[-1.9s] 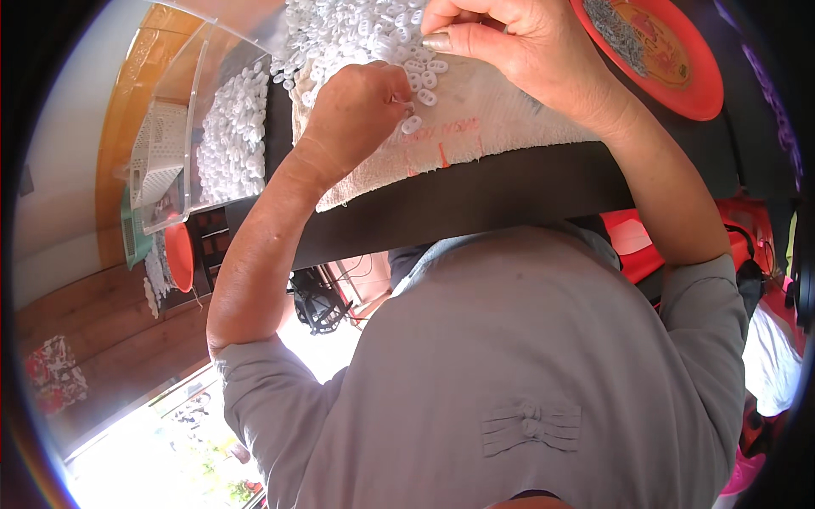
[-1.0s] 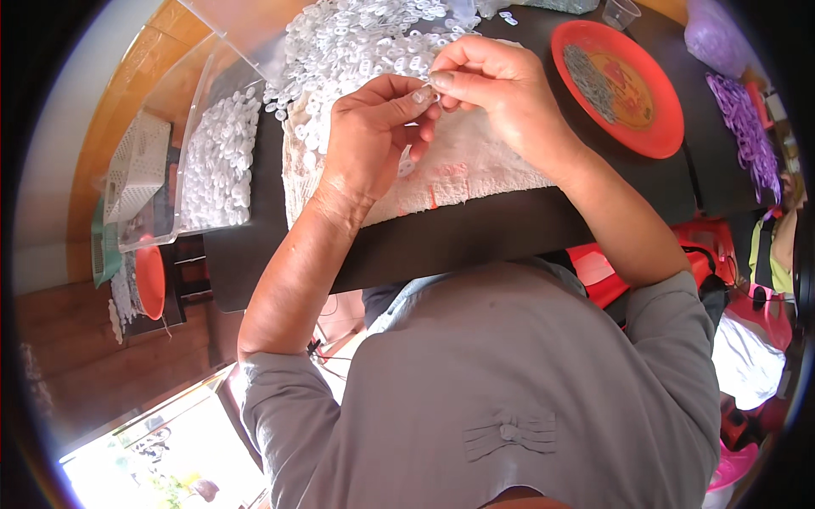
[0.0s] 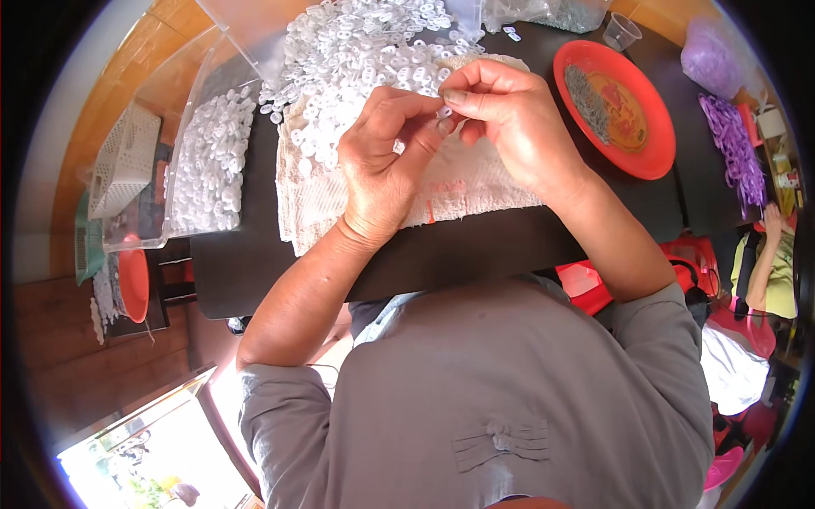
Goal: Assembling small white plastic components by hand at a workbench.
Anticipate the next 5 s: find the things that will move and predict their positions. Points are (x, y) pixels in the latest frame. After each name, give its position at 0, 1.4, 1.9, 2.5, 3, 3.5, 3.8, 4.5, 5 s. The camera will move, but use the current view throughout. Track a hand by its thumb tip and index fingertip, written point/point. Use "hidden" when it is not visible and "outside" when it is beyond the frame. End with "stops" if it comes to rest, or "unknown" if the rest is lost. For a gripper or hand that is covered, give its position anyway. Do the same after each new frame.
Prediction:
white oval plastic piece: (443, 112) (413, 99) (420, 105) (418, 113) (412, 101) (420, 112) (415, 100) hidden hidden
left hand: (442, 125)/(441, 109) (405, 103)/(407, 99) (414, 111)/(415, 103) (416, 114)/(415, 109) (405, 109)/(406, 101) (418, 114)/(421, 117) (410, 105)/(414, 108) (381, 92)/(385, 94) (383, 91)/(388, 95)
right hand: (453, 93)/(444, 96) (445, 98)/(444, 93) (453, 109)/(440, 99) (452, 114)/(436, 107) (447, 102)/(435, 91) (448, 109)/(438, 103) (443, 99)/(434, 93) (445, 118)/(444, 115) (473, 95)/(463, 91)

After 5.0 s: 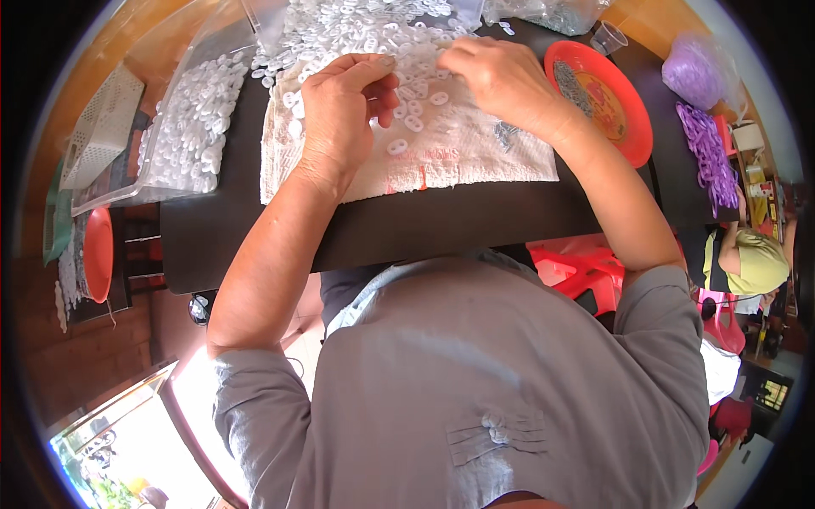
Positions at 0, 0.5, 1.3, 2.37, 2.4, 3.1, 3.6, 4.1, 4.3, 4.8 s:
left hand: (386, 60)/(389, 65) (389, 62)/(395, 67) (407, 55)/(406, 60) (444, 68)/(439, 43) (443, 68)/(439, 43) (444, 80)/(438, 52) (440, 75)/(435, 54) (434, 61)/(433, 65) (424, 52)/(431, 62) (412, 53)/(420, 62)
right hand: (467, 77)/(458, 73) (437, 95)/(449, 94) (453, 48)/(451, 63) (455, 47)/(452, 66) (456, 48)/(452, 67) (462, 60)/(460, 72) (453, 61)/(453, 77) (452, 52)/(450, 61) (462, 44)/(454, 53) (456, 48)/(451, 57)

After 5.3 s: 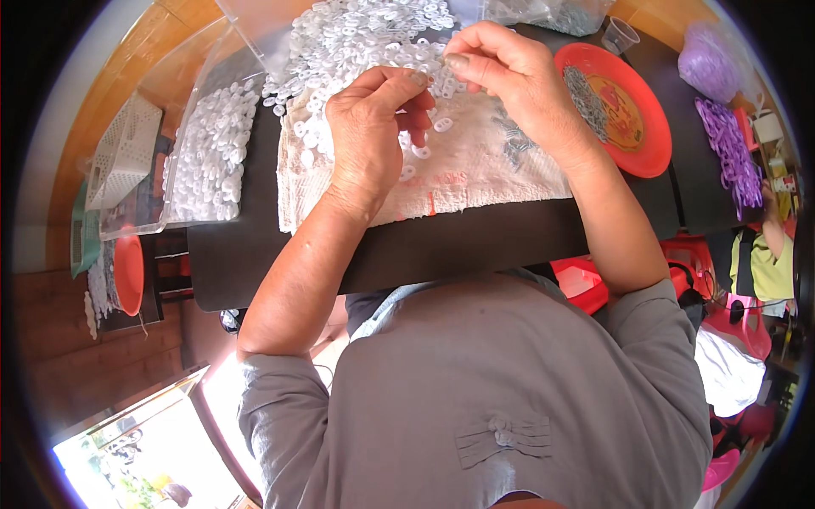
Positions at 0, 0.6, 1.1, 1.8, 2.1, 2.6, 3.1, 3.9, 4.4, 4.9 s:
left hand: (417, 78)/(424, 85) (424, 87)/(428, 92) (400, 76)/(405, 77) (413, 77)/(416, 84) (416, 78)/(415, 83) (416, 80)/(418, 86) (430, 84)/(432, 87) (411, 82)/(415, 76) (411, 87)/(417, 81) (431, 105)/(435, 87)
right hand: (457, 64)/(453, 61) (442, 85)/(440, 90) (457, 90)/(457, 89) (453, 67)/(452, 75) (450, 65)/(449, 74) (451, 65)/(447, 72) (454, 63)/(450, 73) (451, 90)/(457, 89) (469, 114)/(459, 105) (456, 92)/(464, 98)

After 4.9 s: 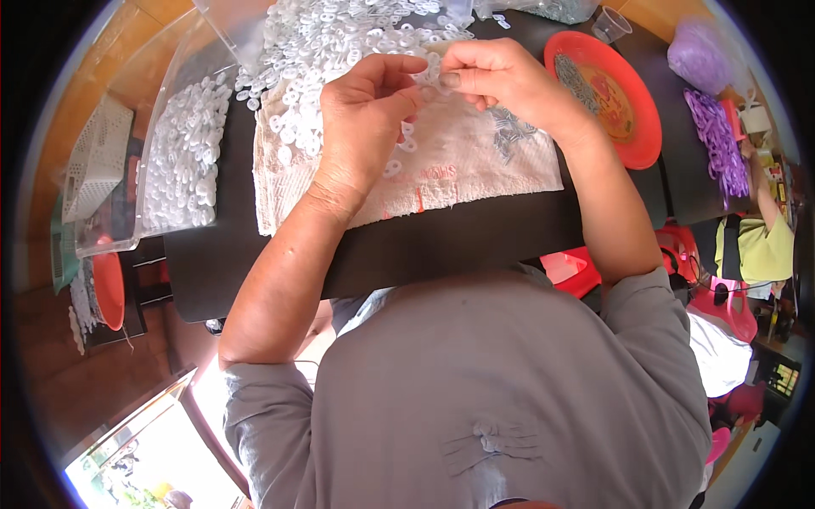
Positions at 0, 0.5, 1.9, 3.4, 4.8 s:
white oval plastic piece: hidden (442, 91) (424, 102) (54, 170) hidden
left hand: (417, 96)/(422, 76) (449, 108)/(437, 81) (442, 119)/(409, 94) (52, 178)/(69, 169) (433, 83)/(436, 91)
right hand: (444, 82)/(452, 88) (453, 79)/(461, 98) (444, 86)/(438, 105) (454, 57)/(443, 67) (451, 92)/(443, 79)

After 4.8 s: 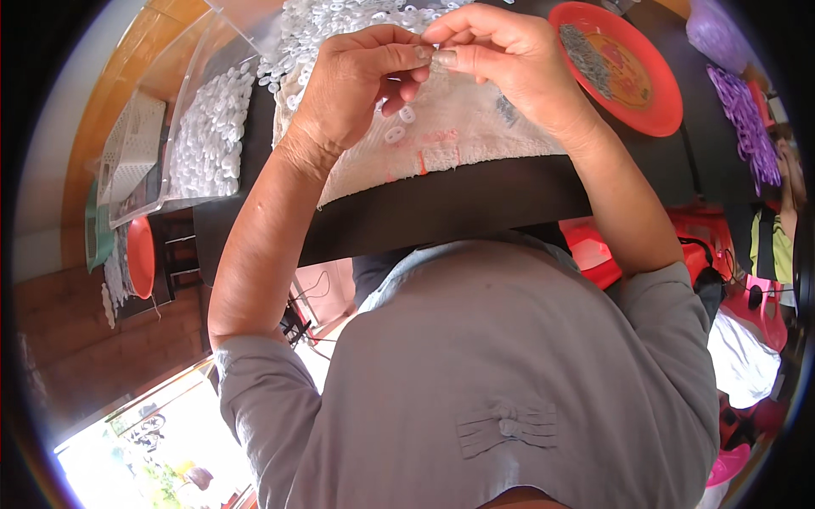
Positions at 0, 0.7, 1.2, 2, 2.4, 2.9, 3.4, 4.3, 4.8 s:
small metal pin: (434, 50) (428, 44) (422, 31) (392, 53) (443, 40) (461, 43) (405, 98) (438, 48) (447, 38)
left hand: (423, 50)/(429, 59) (415, 49)/(430, 59) (309, 176)/(303, 179) (318, 169)/(312, 169) (376, 145)/(370, 137) (439, 187)/(436, 181) (379, 95)/(398, 103) (424, 43)/(434, 53) (411, 72)/(408, 69)
right hand: (438, 55)/(430, 44) (443, 45)/(440, 38) (438, 32)/(437, 35) (399, 51)/(393, 49) (462, 36)/(450, 29) (484, 37)/(468, 30) (433, 94)/(422, 82) (461, 48)/(456, 38) (462, 40)/(469, 37)

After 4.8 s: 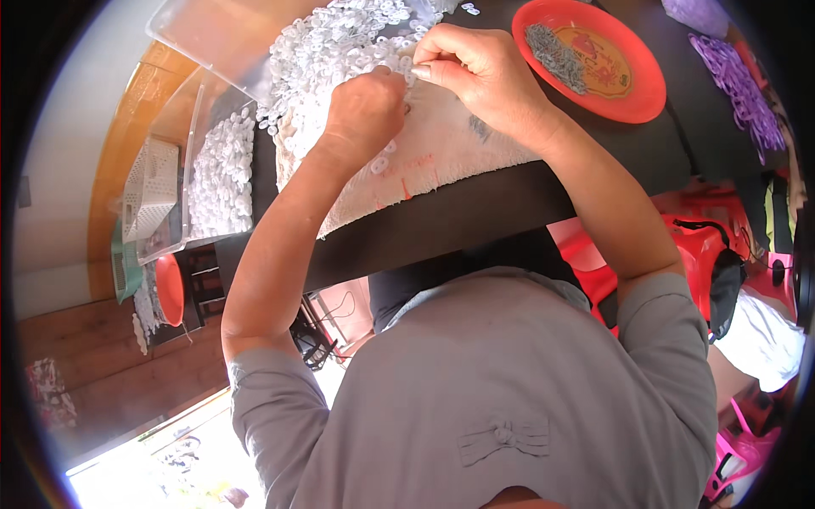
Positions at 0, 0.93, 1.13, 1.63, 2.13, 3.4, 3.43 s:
white oval plastic piece: hidden (382, 71) (367, 75) (362, 86) (389, 91) (369, 84) (369, 84)
small metal pin: (411, 69) (418, 60) (378, 61) hidden hidden hidden hidden
left hand: (394, 102)/(390, 99) (378, 80)/(375, 65) (362, 80)/(353, 69) (361, 94)/(353, 86) (394, 104)/(379, 92) (362, 86)/(366, 82) (363, 86)/(367, 82)
right hand: (425, 68)/(431, 64) (424, 62)/(427, 63) (386, 62)/(390, 64) (373, 81)/(373, 81) (387, 74)/(381, 78) (380, 74)/(378, 75) (380, 74)/(378, 75)

